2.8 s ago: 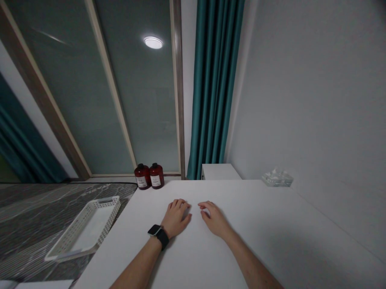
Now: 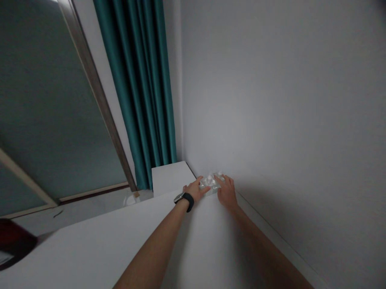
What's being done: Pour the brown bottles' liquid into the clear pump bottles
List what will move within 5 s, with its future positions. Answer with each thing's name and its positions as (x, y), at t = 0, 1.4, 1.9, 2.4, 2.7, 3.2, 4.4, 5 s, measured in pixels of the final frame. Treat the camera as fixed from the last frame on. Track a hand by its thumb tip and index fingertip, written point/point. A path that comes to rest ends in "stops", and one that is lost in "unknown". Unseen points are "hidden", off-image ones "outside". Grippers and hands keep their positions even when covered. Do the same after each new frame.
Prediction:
clear square pump bottle: (207, 185) outside outside outside outside outside outside hidden
clear square pump bottle: (218, 181) (85, 268) outside stops
white pump head with tube: hidden (45, 278) outside outside outside outside outside outside
left hand: (210, 187)/(204, 178) outside/(67, 268) outside outside outside outside/(60, 274) outside outside
right hand: (221, 188)/(214, 176) (103, 273)/(91, 254) outside unknown

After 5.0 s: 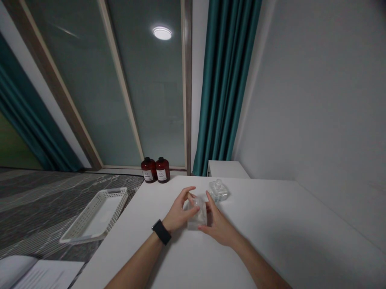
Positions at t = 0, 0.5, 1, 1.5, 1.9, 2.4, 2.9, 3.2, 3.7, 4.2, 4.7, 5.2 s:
clear square pump bottle: (197, 214) (196, 215) (197, 213) (199, 216) (204, 217) stops
white pump head with tube: (197, 201) (197, 202) (197, 202) (199, 202) (205, 202) (214, 199) (217, 199) stops
left hand: (199, 209)/(196, 188) (197, 212)/(192, 208) (197, 221)/(197, 199) (201, 223)/(200, 206) (206, 227)/(204, 209) stops

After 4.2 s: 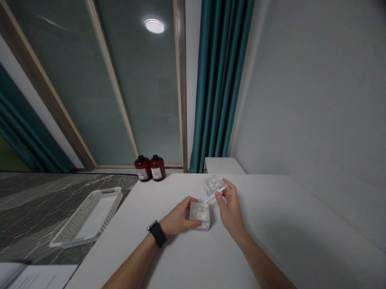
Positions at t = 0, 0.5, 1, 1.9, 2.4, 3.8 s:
right hand: (217, 192)/(222, 181) (218, 191)/(221, 181) (217, 193)/(221, 183) (225, 186)/(226, 181) (216, 191)/(219, 183) (217, 200)/(218, 186)

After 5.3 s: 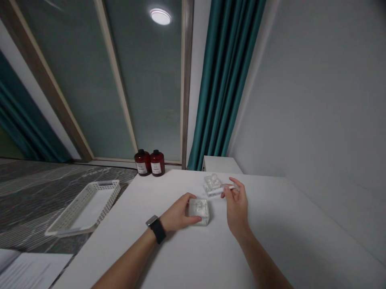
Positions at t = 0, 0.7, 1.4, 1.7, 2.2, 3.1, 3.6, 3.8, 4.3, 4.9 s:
white pump head with tube: (224, 189) (242, 193) (241, 195) (243, 199) (243, 198) stops
left hand: (199, 219)/(197, 203) (199, 217)/(198, 202) (200, 216)/(199, 202) (200, 216)/(199, 202) (200, 216)/(199, 202) (199, 218)/(198, 203) (199, 219)/(198, 203) (199, 220)/(197, 202) (184, 192)/(186, 188) (164, 164)/(166, 157)
right hand: (226, 186)/(229, 179) (241, 193)/(242, 191) (241, 202)/(241, 191) (245, 205)/(241, 195) (245, 204)/(240, 200) (217, 209)/(210, 202) (208, 198)/(203, 195) (209, 198)/(204, 194) (208, 199)/(202, 197) (207, 200)/(201, 200)

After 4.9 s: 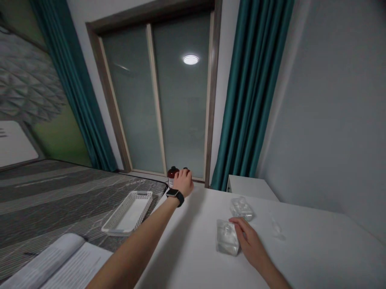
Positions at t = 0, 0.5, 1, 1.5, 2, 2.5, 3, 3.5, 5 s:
clear square pump bottle: (228, 238) (228, 238) (228, 238) (227, 236) (227, 233) (228, 222) (229, 216) (234, 215) (233, 208)
brown bottle with black cap: (186, 177) (186, 181) (194, 196) (199, 207) (203, 209) (204, 209) (204, 210) (205, 211) (225, 232)
left hand: (193, 181)/(195, 174) (188, 173)/(191, 172) (195, 184)/(198, 182) (200, 199)/(198, 187) (208, 213)/(202, 196) (208, 214)/(203, 196) (209, 215)/(204, 197) (210, 217)/(205, 198) (214, 220)/(218, 215)
right hand: (235, 224)/(229, 223) (234, 224)/(228, 224) (234, 226)/(228, 218) (228, 246)/(224, 221) (228, 242)/(225, 218) (227, 228)/(228, 209) (227, 220)/(230, 204) (232, 219)/(234, 202) (224, 245)/(225, 212)

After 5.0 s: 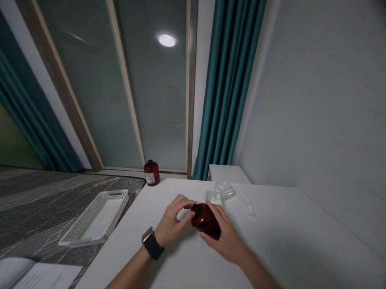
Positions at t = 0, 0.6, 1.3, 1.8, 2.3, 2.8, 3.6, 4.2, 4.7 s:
brown bottle with black cap: (206, 221) (206, 222) (205, 226) (209, 230) stops
left hand: (194, 211)/(198, 206) (195, 213)/(196, 210) (202, 222)/(201, 207) (206, 229)/(207, 220) (198, 227)/(209, 221) (198, 225)/(208, 219) stops
right hand: (204, 234)/(205, 201) (205, 233)/(205, 205) (208, 226)/(208, 203) (212, 213)/(214, 195) (215, 214)/(215, 197) (215, 216)/(215, 197) (218, 215)/(216, 197) (215, 216)/(214, 198) (218, 214)/(216, 197)

